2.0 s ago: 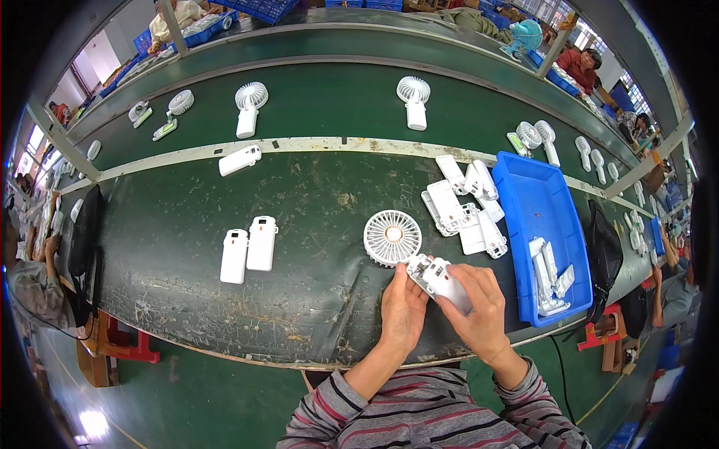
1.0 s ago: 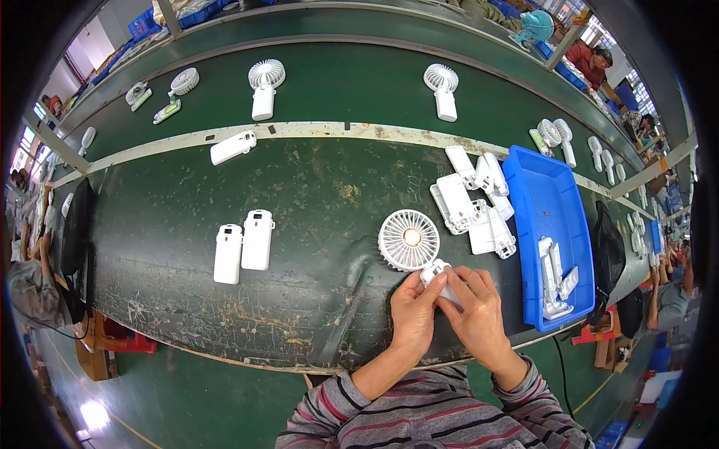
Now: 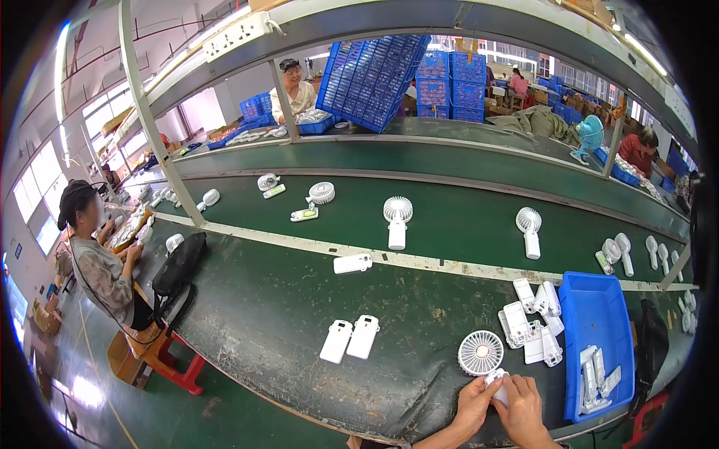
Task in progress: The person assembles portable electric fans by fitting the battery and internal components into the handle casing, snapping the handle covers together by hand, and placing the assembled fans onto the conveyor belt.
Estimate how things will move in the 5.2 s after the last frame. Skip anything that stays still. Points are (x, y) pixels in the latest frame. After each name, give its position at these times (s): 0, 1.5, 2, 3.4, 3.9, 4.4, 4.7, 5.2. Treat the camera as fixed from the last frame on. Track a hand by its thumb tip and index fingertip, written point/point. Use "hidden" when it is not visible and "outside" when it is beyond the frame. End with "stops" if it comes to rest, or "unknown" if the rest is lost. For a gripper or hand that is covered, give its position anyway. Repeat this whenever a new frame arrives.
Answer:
white handheld fan: (486, 365) (460, 361) (455, 356) (445, 357) (443, 358) (493, 369) (503, 373) (500, 376)
white handle cover: (499, 388) (480, 385) (472, 384) (444, 390) (443, 390) (471, 392) (477, 390) (471, 385)
left hand: (498, 382)/(502, 374) (475, 381)/(476, 365) (474, 378)/(468, 359) (457, 375)/(454, 363) (459, 378)/(455, 363) (476, 395)/(479, 371) (476, 396)/(483, 372) (475, 388)/(471, 369)
right hand: (496, 403)/(507, 380) (476, 393)/(491, 393) (469, 399)/(481, 387) unknown

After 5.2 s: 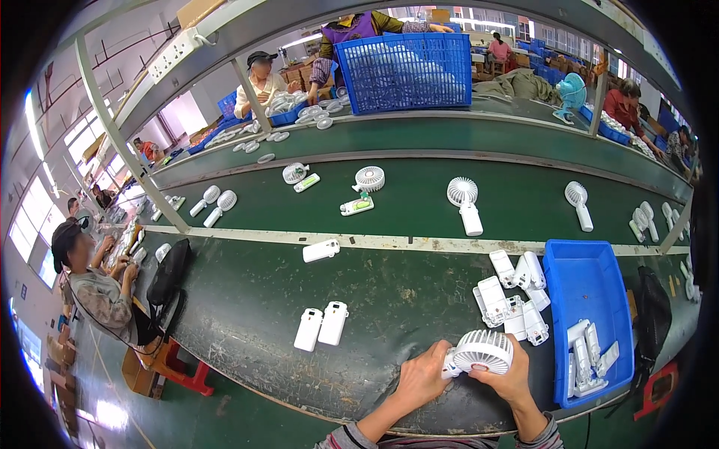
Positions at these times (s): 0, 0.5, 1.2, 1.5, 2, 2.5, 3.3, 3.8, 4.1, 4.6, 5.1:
white handheld fan: (476, 356) (484, 348) (480, 355) (471, 362) (454, 349) stops
white handle cover: (448, 365) (454, 365) (386, 355) stops
white handle cover: (493, 297) (493, 297) (493, 297) (493, 297) (493, 297) (493, 297) (493, 297) (493, 297) (490, 295) (507, 322) (496, 360)
left hand: (452, 367)/(447, 348) (462, 372)/(454, 345) (469, 384)/(467, 367) (469, 385)/(470, 375) (451, 358)/(462, 356) (456, 362)/(464, 359) (460, 362)/(469, 355) (459, 360)/(466, 356) (459, 357)/(468, 356) (464, 365)/(469, 355) (463, 363)/(469, 355)
right hand: (470, 371)/(487, 341) (483, 360)/(493, 327) (486, 358)/(487, 326) (474, 367)/(479, 332) (475, 357)/(486, 334) (466, 366)/(470, 365) (469, 373)/(477, 374) (469, 370)/(479, 365) (491, 324)/(495, 302) (506, 328)/(513, 319) (494, 360)/(503, 339)

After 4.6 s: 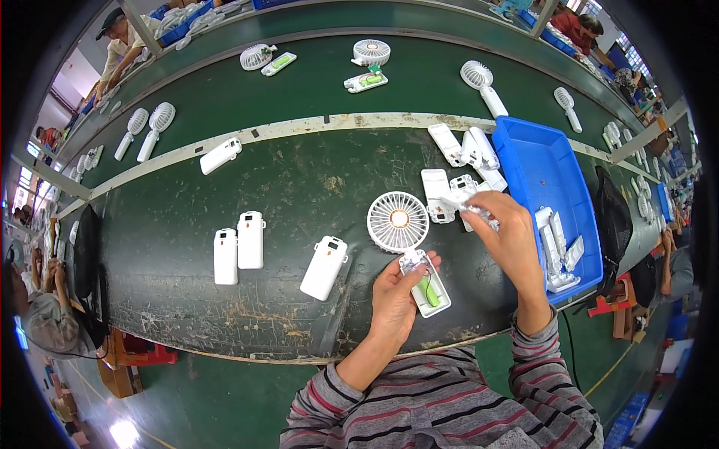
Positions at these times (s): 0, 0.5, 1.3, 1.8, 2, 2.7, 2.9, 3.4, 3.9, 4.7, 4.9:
white handheld fan: (406, 244) (409, 244) (410, 239) (417, 232) (416, 232) (433, 230) (433, 229) (434, 229) (448, 223) (443, 217) (417, 214)
white handle cover: (470, 210) (462, 258) (464, 282) (461, 306) (462, 306) (473, 260) (463, 258) (461, 257) (473, 261) (465, 256) (449, 251)
left hand: (423, 266)/(425, 252) (422, 263)/(426, 252) (418, 251)/(428, 249) (427, 253)/(431, 243) (426, 255)/(431, 243) (424, 242)/(440, 241) (430, 244)/(444, 242) (456, 252)/(451, 240) (465, 261)/(463, 237) (460, 258)/(452, 229) (460, 256)/(437, 218)
right hand: (470, 217)/(477, 205) (460, 257)/(466, 231) (473, 299)/(467, 269) (477, 323)/(471, 294) (477, 325)/(471, 296) (477, 287)/(486, 252) (469, 282)/(474, 248) (469, 287)/(472, 253) (464, 294)/(462, 291) (449, 288)/(453, 276) (440, 278)/(451, 248)

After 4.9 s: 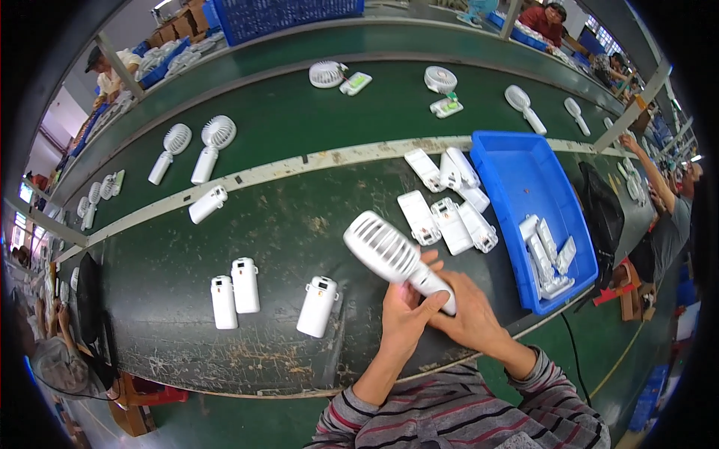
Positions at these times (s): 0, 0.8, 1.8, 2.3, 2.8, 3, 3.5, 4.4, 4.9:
white handheld fan: (397, 259) (340, 107) stops
white handle cover: (434, 288) (334, 127) stops
white handheld fan with open handle: (443, 90) (443, 90) (458, 80) (358, 157) (329, 271) (313, 290) (315, 304) (386, 256) (440, 227)
left hand: (446, 290)/(422, 251) (369, 282)/(365, 264) (382, 282)/(383, 271) (347, 274)/(368, 254) (398, 289)/(398, 270) (403, 289)/(401, 271) (410, 283)/(406, 265) (390, 293)/(384, 274) (396, 295)/(398, 270)
right hand: (430, 310)/(438, 279) (341, 138)/(345, 129) (439, 102)/(436, 102) (390, 211)/(384, 212) (356, 233)/(363, 196) (339, 255)/(339, 221) (332, 291)/(322, 254) (422, 219)/(409, 202) (484, 193)/(454, 161)

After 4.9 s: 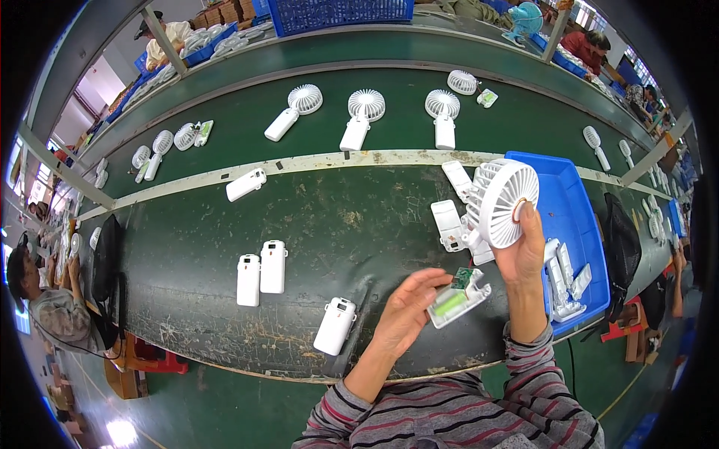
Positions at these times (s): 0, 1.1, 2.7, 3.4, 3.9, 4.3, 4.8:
white handheld fan with open handle: (490, 228) (431, 264) (396, 260) (404, 263) stops
left hand: (434, 291)/(438, 270) (413, 278)/(409, 268) (399, 270)/(418, 274) (406, 273)/(422, 273) stops
right hand: (526, 207)/(502, 177) (446, 261)/(437, 204) (424, 258)/(421, 225) (427, 293)/(424, 285) (431, 276)/(433, 267) (428, 290)/(426, 280) (428, 290)/(428, 283)

